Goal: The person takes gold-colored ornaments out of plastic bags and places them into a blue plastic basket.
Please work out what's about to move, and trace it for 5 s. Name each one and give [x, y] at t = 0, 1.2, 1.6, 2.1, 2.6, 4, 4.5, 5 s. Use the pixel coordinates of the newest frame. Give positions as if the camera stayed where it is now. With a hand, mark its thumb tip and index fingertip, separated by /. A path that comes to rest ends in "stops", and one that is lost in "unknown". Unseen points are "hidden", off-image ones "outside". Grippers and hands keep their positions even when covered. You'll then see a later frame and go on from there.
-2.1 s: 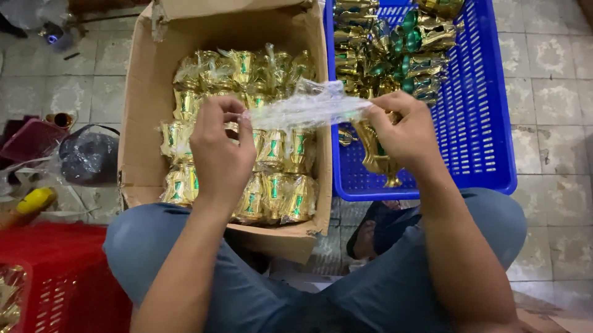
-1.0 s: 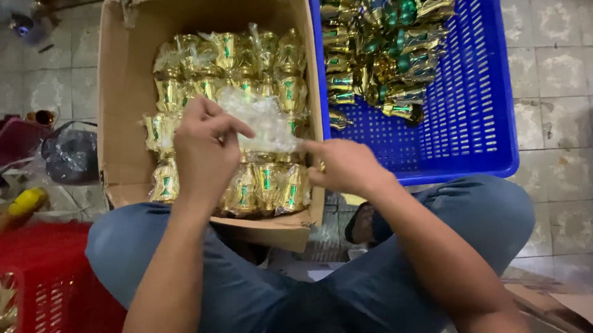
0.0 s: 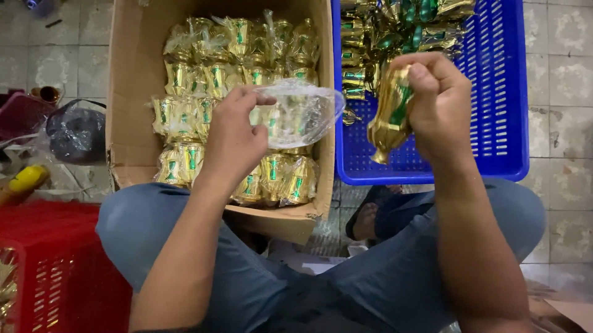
gold trophy-shaped ornament with green emblem: [393, 111] [302, 158] [309, 126] [307, 135] [292, 172] [300, 172] [306, 143] [310, 131]
clear plastic bag: [298, 115] [325, 126] [333, 108] [332, 117] [311, 161] [314, 165] [308, 109] [319, 116]
left hand: [251, 131]/[272, 105] [315, 158]/[306, 66] [320, 170]/[268, 84] [310, 157]/[257, 73] [298, 215]/[299, 143] [307, 180]/[300, 145] [316, 141]/[305, 105] [296, 126]/[299, 101]
right hand: [411, 75]/[393, 68] [297, 165]/[292, 141] [306, 130]/[323, 106] [300, 136]/[320, 112] [286, 190]/[283, 171] [316, 153]/[321, 133] [339, 112]/[330, 110] [372, 86]/[338, 89]

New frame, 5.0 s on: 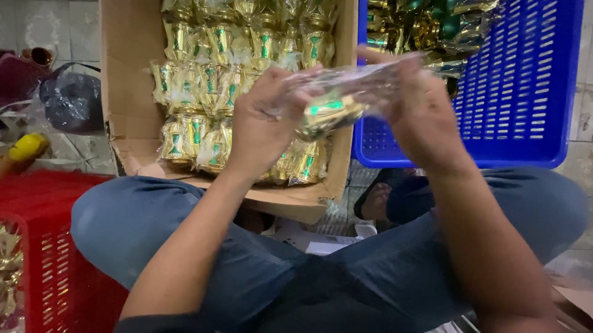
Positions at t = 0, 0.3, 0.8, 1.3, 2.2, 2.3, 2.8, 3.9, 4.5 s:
gold trophy-shaped ornament with green emblem: [329, 113] [339, 123] [331, 136] [332, 139] [304, 169] [295, 178] [303, 178] [318, 127] [335, 114]
clear plastic bag: [341, 96] [362, 97] [332, 127] [339, 129] [308, 162] [305, 166] [305, 169] [314, 112] [335, 109]
left hand: [314, 107]/[319, 77] [312, 98]/[337, 93] [280, 68]/[317, 84] [314, 86]/[337, 93] [322, 163]/[305, 150] [323, 161]/[296, 158] [317, 166]/[277, 160] [295, 102]/[283, 117] [328, 112]/[324, 108]
right hand: [409, 62]/[364, 63] [453, 47]/[404, 32] [375, 71]/[378, 99] [381, 71]/[371, 94] [332, 169]/[292, 154] [330, 166]/[311, 137] [330, 161]/[326, 158] [309, 122]/[314, 106] [336, 100]/[330, 100]

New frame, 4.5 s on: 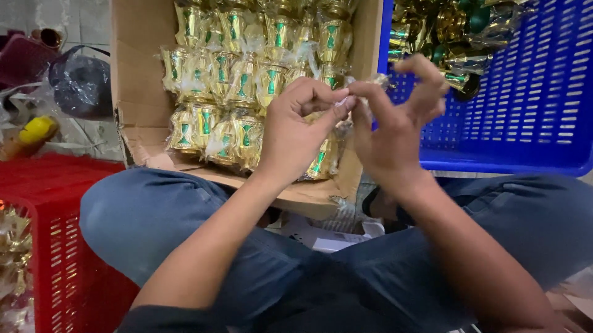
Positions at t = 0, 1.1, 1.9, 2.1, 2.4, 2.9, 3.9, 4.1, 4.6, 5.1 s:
gold trophy-shaped ornament with green emblem: [357, 109] [346, 64] [357, 138] [386, 138] [392, 90] outside outside outside stops
clear plastic bag: [357, 104] [339, 73] [355, 140] [388, 132] [395, 84] outside outside outside stops
left hand: [351, 106]/[347, 103] [268, 74]/[257, 79] [297, 111]/[299, 107] [308, 118]/[306, 116] [312, 125]/[289, 105] [211, 95]/[194, 78] [237, 109]/[224, 83] [235, 99]/[226, 63] [276, 114]/[290, 89] [322, 193]/[312, 155]
right hand: [357, 95]/[352, 95] [358, 110]/[379, 117] [318, 171]/[336, 101] [366, 125]/[348, 120] [333, 102]/[337, 89] [210, 30]/[165, 14] [189, 43]/[181, 34] [205, 42]/[187, 19] [456, 108]/[456, 85] [573, 56]/[560, 52]

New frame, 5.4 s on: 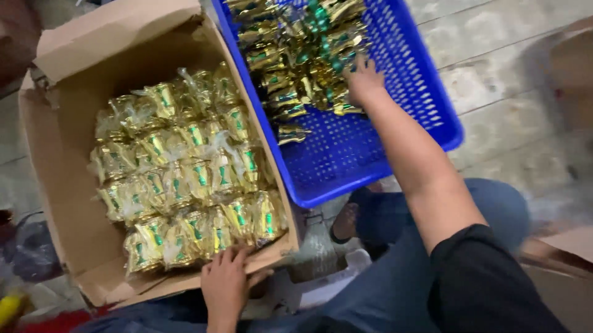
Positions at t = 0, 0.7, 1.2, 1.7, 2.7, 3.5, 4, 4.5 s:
gold trophy-shaped ornament with green emblem: hidden hidden hidden [331, 107] [250, 264] [267, 245] [271, 207] [298, 184]
gold ornament with green ball: hidden [344, 71] hidden hidden [242, 288] hidden hidden hidden
left hand: [274, 275]/[248, 250] [267, 273]/[247, 254] [263, 290]/[249, 270] [273, 287]/[254, 266] [259, 299]/[239, 270] unknown
right hand: [354, 85]/[349, 74] [346, 86]/[343, 81] [312, 80]/[332, 63] [317, 104]/[327, 103] [269, 272]/[230, 258] [269, 224]/[262, 213] [282, 182]/[273, 173] [304, 156]/[287, 165]

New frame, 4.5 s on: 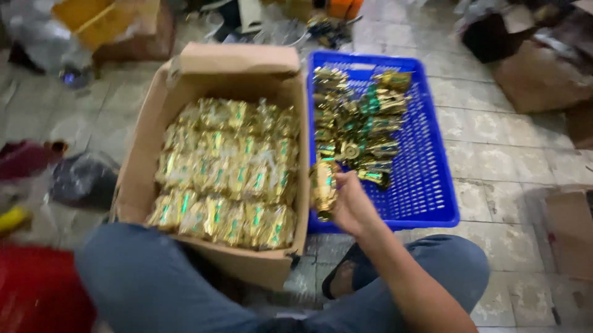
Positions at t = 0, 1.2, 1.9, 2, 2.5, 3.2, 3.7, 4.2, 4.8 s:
gold trophy-shaped ornament with green emblem: [324, 188] [308, 185] [314, 193] [299, 205] [304, 203] [312, 220] [328, 169] [289, 166] [285, 182]
clear plastic bag: hidden [266, 161] [272, 167] [275, 176] [270, 172] [275, 158] [281, 157] [278, 157] [293, 169]
right hand: [338, 168]/[322, 172] [298, 166]/[296, 161] [300, 181]/[303, 175] [282, 201]/[286, 193] [291, 205]/[302, 194] [293, 212]/[308, 202] [333, 142]/[321, 146] [285, 181]/[289, 159] [283, 194]/[279, 180]

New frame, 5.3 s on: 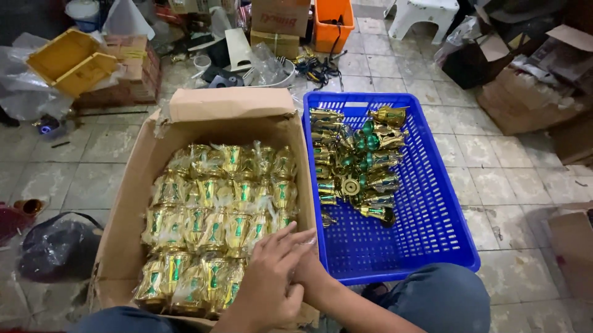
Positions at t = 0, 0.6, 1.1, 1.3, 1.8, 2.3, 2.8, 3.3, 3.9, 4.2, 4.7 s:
gold trophy-shaped ornament with green emblem: [278, 258] [266, 270] [274, 273] [273, 268] [271, 265] [252, 260] [264, 239] [272, 240] [266, 247] [256, 253] [267, 249]
clear plastic bag: [304, 252] [290, 269] [296, 257] [298, 254] [293, 258] [277, 250] [264, 223] [272, 235] [261, 238] [254, 234] [267, 244]
left hand: [293, 286]/[313, 248] [274, 299]/[288, 245] [286, 300]/[288, 241] [293, 288]/[291, 259] [287, 273]/[290, 246] [265, 270]/[263, 260] [260, 245]/[245, 217] [266, 259]/[262, 226] [247, 241]/[246, 233] [202, 218]/[224, 220] [228, 216]/[246, 235]
right hand: [275, 264]/[268, 246] [261, 283]/[255, 270] [278, 291]/[265, 262] [282, 285]/[277, 259] [284, 275]/[276, 256] [297, 272]/[295, 263] [294, 238]/[305, 203] [303, 222]/[282, 223] [292, 227]/[275, 233] [292, 226]/[268, 225] [295, 212]/[278, 217]

